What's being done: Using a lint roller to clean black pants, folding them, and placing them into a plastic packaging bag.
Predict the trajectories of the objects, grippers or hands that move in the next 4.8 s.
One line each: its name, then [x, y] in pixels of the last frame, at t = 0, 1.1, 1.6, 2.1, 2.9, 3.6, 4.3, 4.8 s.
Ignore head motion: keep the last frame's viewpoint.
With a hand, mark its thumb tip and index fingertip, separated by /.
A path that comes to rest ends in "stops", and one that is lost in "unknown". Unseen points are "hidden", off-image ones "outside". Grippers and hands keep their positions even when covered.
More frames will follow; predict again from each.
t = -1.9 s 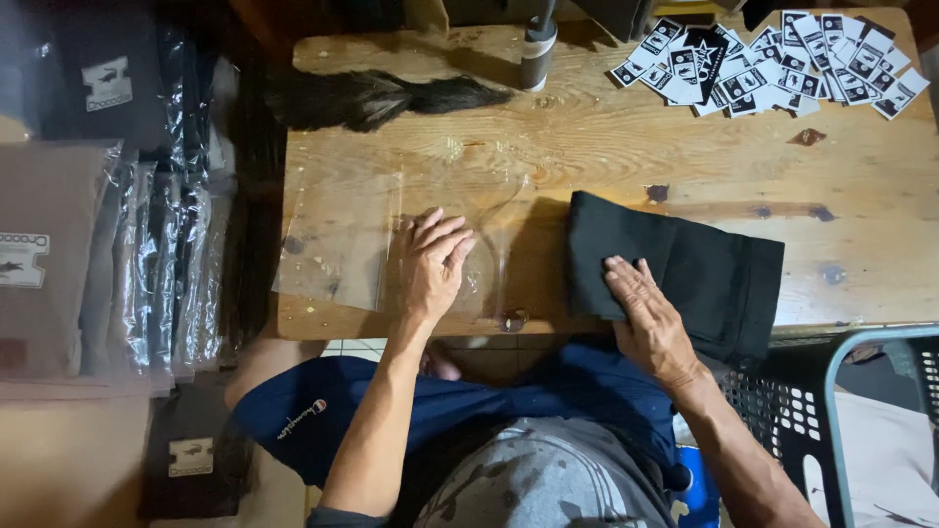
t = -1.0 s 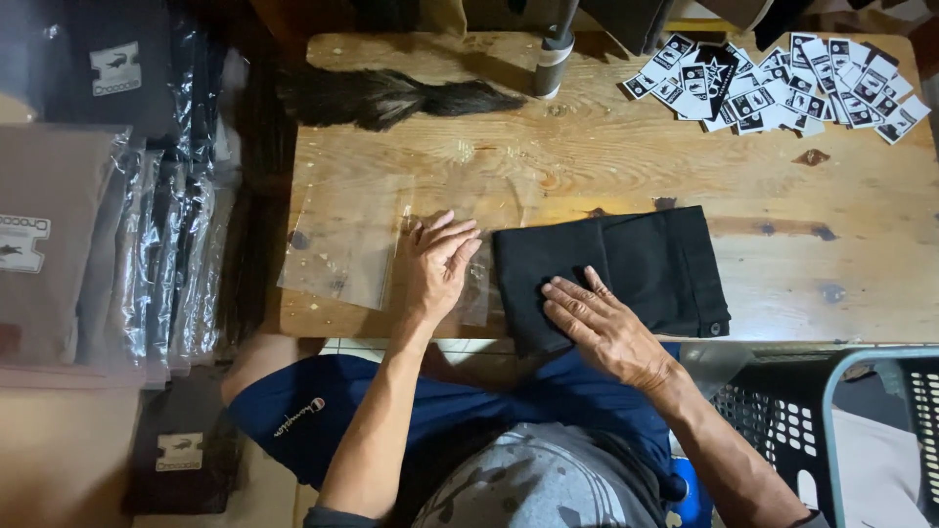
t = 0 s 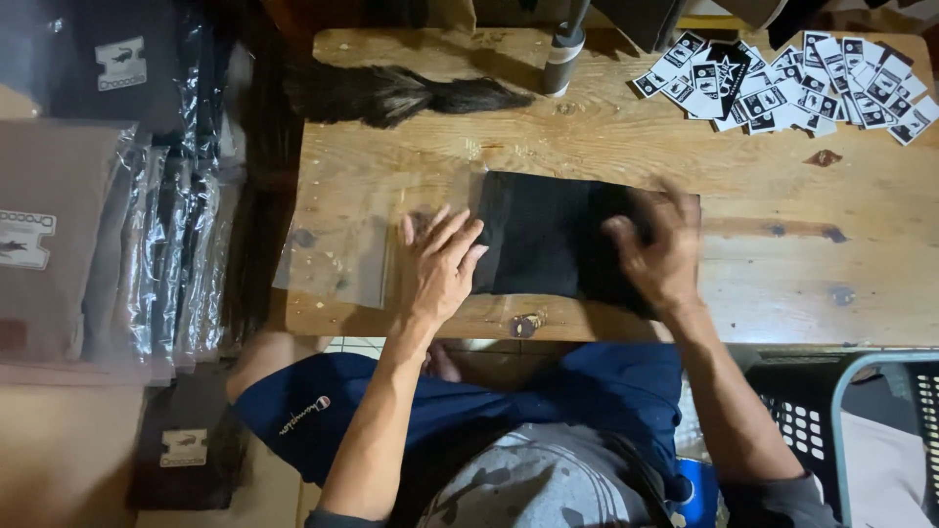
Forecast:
folded black pants: [584, 243] [530, 237] [522, 238] [520, 241] [553, 251] [552, 246] [491, 256] [479, 255]
clear plastic packaging bag: [393, 239] [388, 224] [382, 220] [381, 226] [412, 230] [411, 227] [370, 225] [356, 224]
left hand: [486, 247]/[482, 224] [484, 248]/[489, 219] [422, 276]/[382, 255] [431, 304]/[377, 292] [472, 309]/[409, 296] [480, 318]/[463, 309] [420, 317]/[409, 296] [426, 326]/[427, 304]
right hand: [613, 226]/[632, 195] [595, 238]/[630, 206] [523, 207]/[530, 163] [480, 201]/[477, 177] [522, 199]/[524, 170] [511, 185]/[525, 166] [463, 209]/[471, 170] [463, 187]/[465, 181]

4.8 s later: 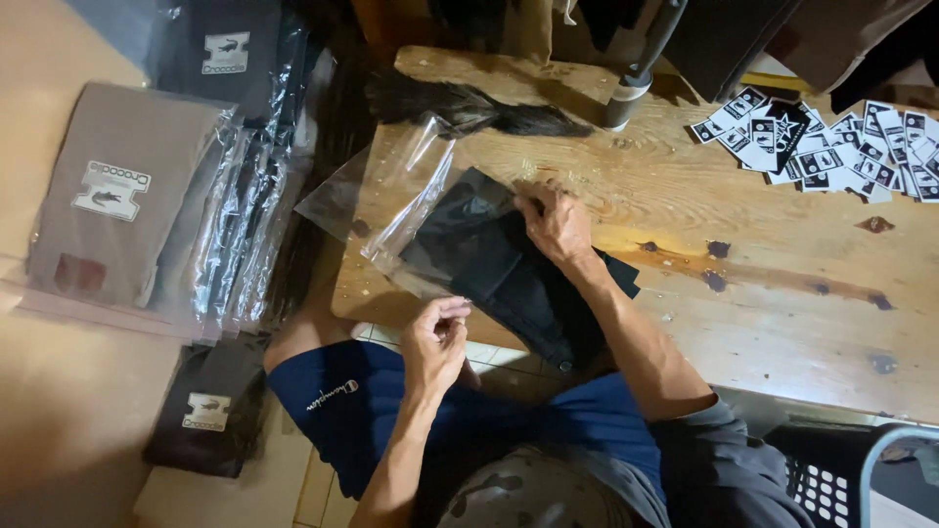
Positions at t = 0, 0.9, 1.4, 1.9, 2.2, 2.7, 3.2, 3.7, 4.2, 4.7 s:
folded black pants: [519, 264] [549, 277] [576, 290] [548, 274] [525, 253] [486, 232] [475, 228] [473, 226] [473, 223] [464, 223]
clear plastic packaging bag: [414, 216] [466, 236] [483, 234] [481, 234] [483, 235] [475, 239] [465, 240] [465, 238] [463, 236] [454, 236]
left hand: [462, 321]/[465, 301] [530, 352]/[534, 338] [545, 357]/[555, 344] [543, 358]/[552, 349] [543, 358]/[550, 349] [542, 360]/[550, 349] [549, 381]/[563, 364] [455, 293]/[440, 268] [446, 277]/[428, 247] [444, 279]/[429, 252]
right hand: [514, 197]/[517, 192] [577, 214]/[577, 211] [677, 313]/[704, 301] [639, 321]/[660, 304] [619, 295]/[645, 280] [576, 271]/[580, 266] [566, 260]/[565, 256] [556, 252]/[562, 255] [569, 254]/[562, 253] [486, 212]/[493, 177]

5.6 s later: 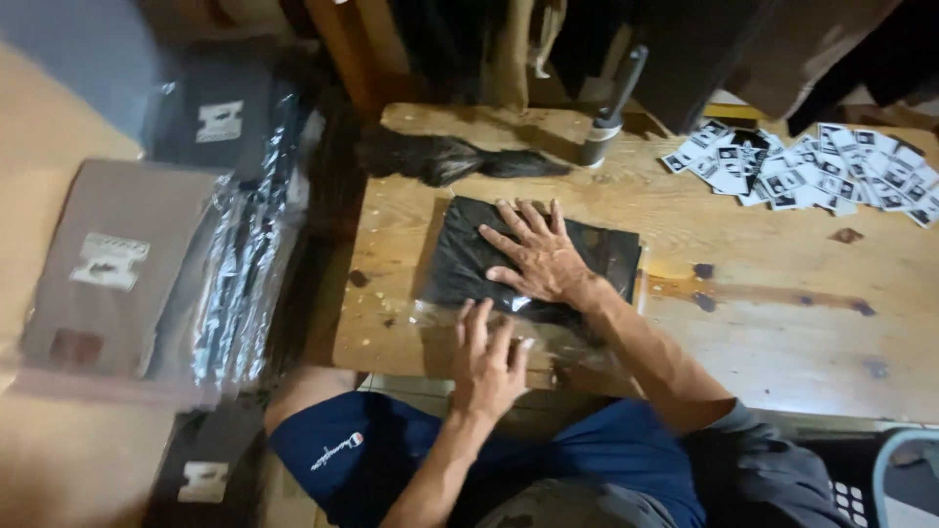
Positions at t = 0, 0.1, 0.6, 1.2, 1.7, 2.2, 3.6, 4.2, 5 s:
folded black pants: [534, 263] [560, 264] [570, 264] [570, 266] [568, 261] [568, 260] [573, 264] [570, 265] [570, 272]
clear plastic packaging bag: [528, 277] [555, 280] [568, 276] [568, 277] [568, 273] [568, 271] [570, 274] stops
left hand: [528, 338]/[510, 319] [560, 347]/[539, 327] [528, 249]/[522, 209] [542, 253]/[549, 214] [553, 281]/[549, 219] [551, 285]/[549, 221] [533, 287]/[522, 239] [534, 308]/[517, 244] [590, 323]/[595, 275]
right hand: [487, 279]/[482, 230] [516, 280]/[506, 232] [581, 272]/[600, 221] [557, 256]/[574, 209] [657, 265]/[667, 234] [558, 264]/[579, 220] [581, 287]/[618, 238] [598, 337]/[624, 260] [661, 263]/[677, 247]

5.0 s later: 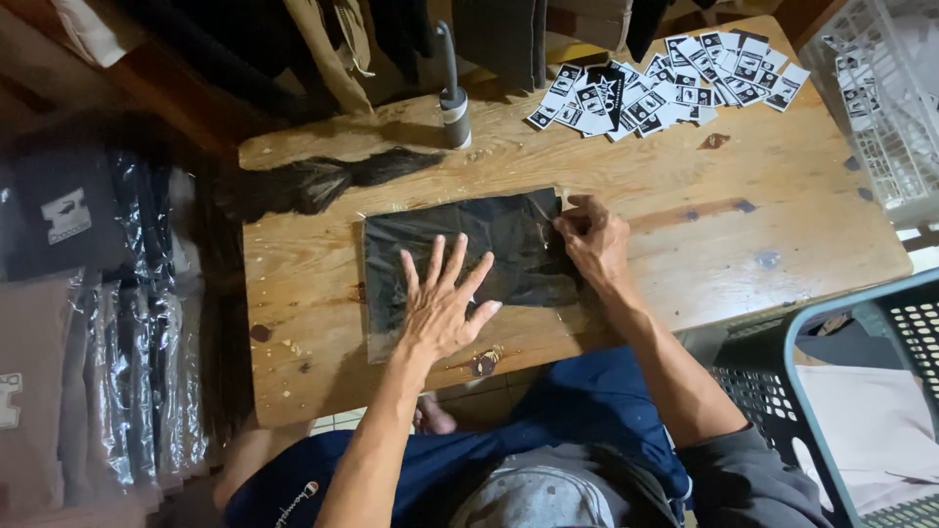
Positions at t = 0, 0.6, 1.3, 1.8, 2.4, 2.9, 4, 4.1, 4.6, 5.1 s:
folded black pants: [469, 260] [466, 258] [466, 254] [469, 254] [483, 272] [449, 183] [466, 248] [462, 247] [467, 259] [456, 192]
clear plastic packaging bag: [471, 268] [469, 268] [470, 267] [473, 267] [484, 281] [449, 187] [466, 245] [462, 245] [469, 259] [456, 192]
left hand: [496, 306]/[490, 258] [472, 276]/[468, 245] [468, 265]/[455, 211] [473, 285]/[433, 232] [396, 294]/[357, 257] [358, 235]/[344, 235] [445, 248]/[417, 214] [408, 254]/[377, 227] [379, 270]/[358, 264] [362, 257]/[347, 260]
right hand: [556, 223]/[567, 202] [495, 227]/[497, 193] [478, 241]/[488, 194] [493, 232]/[520, 177] [533, 244]/[539, 200] [553, 172]/[564, 172] [505, 231]/[514, 185] [527, 229]/[543, 180] [533, 227]/[553, 202] [562, 174]/[570, 164]

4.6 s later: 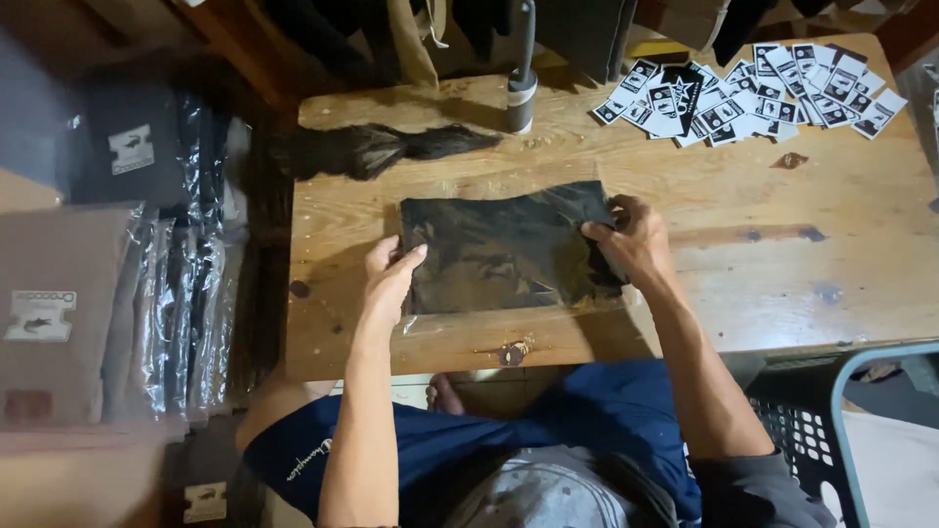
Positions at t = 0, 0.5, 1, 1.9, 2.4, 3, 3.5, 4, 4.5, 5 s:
folded black pants: [509, 249] [515, 180] [517, 267] [500, 268] [500, 263] [503, 267] [479, 261] stops
clear plastic packaging bag: [512, 249] [515, 180] [521, 279] [503, 279] [503, 275] [498, 275] [474, 269] [471, 266] stops
left hand: [421, 247]/[400, 238] [412, 232]/[398, 233] [413, 270]/[403, 240] [410, 263]/[383, 238] [412, 278]/[371, 248] [407, 253]/[392, 214] [416, 273]/[404, 260] [409, 283]/[409, 253] [408, 280]/[408, 241] [439, 275]/[416, 255]
right hand: [583, 227]/[607, 204] [628, 176]/[637, 167] [629, 211]/[627, 204] [584, 235]/[601, 233] [589, 244]/[602, 240] [564, 320]/[580, 318] [548, 318]/[555, 268] [540, 345]/[538, 279] [531, 312]/[528, 272] [439, 237]/[453, 179]

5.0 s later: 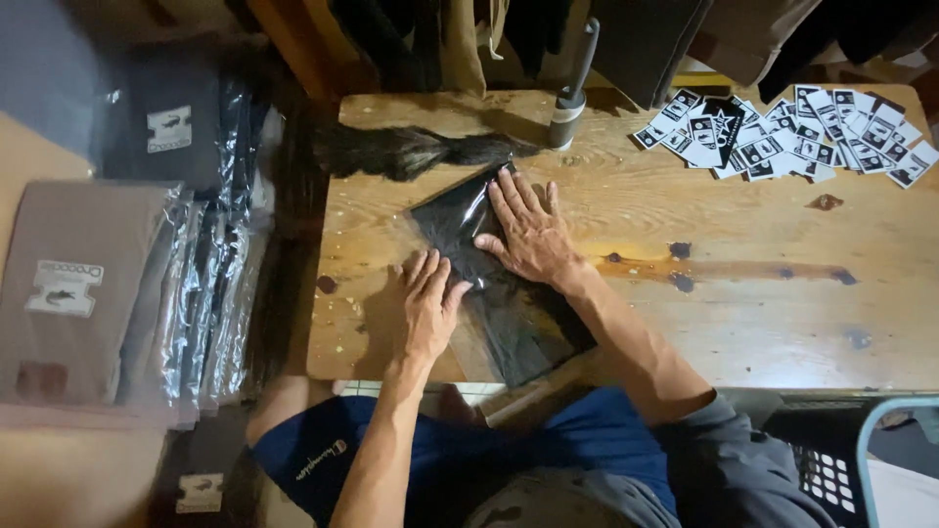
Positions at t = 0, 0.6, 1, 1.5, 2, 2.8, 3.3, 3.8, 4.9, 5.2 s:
folded black pants: [505, 271] [504, 270] [501, 267] [498, 261] [499, 247] [501, 252] [496, 252] [498, 253] [504, 252] [506, 252]
clear plastic packaging bag: [497, 280] [496, 279] [495, 277] [491, 270] [492, 257] [491, 261] [485, 262] [486, 262] [494, 261] [497, 262]
left hand: [469, 283]/[448, 260] [469, 287]/[446, 261] [465, 286]/[448, 260] [493, 341]/[445, 259] [484, 322]/[461, 257] [479, 274]/[460, 225] [504, 216]/[500, 174] [509, 214]/[507, 162] [505, 312]/[479, 259] [510, 347]/[481, 270]
right hand: [474, 244]/[492, 188] [474, 249]/[490, 186] [517, 301]/[524, 238] [544, 352]/[533, 274] [546, 346]/[543, 284] [540, 277]/[545, 234] [516, 286]/[534, 227] [517, 288]/[536, 228] [545, 317]/[563, 257] [603, 301]/[613, 267]

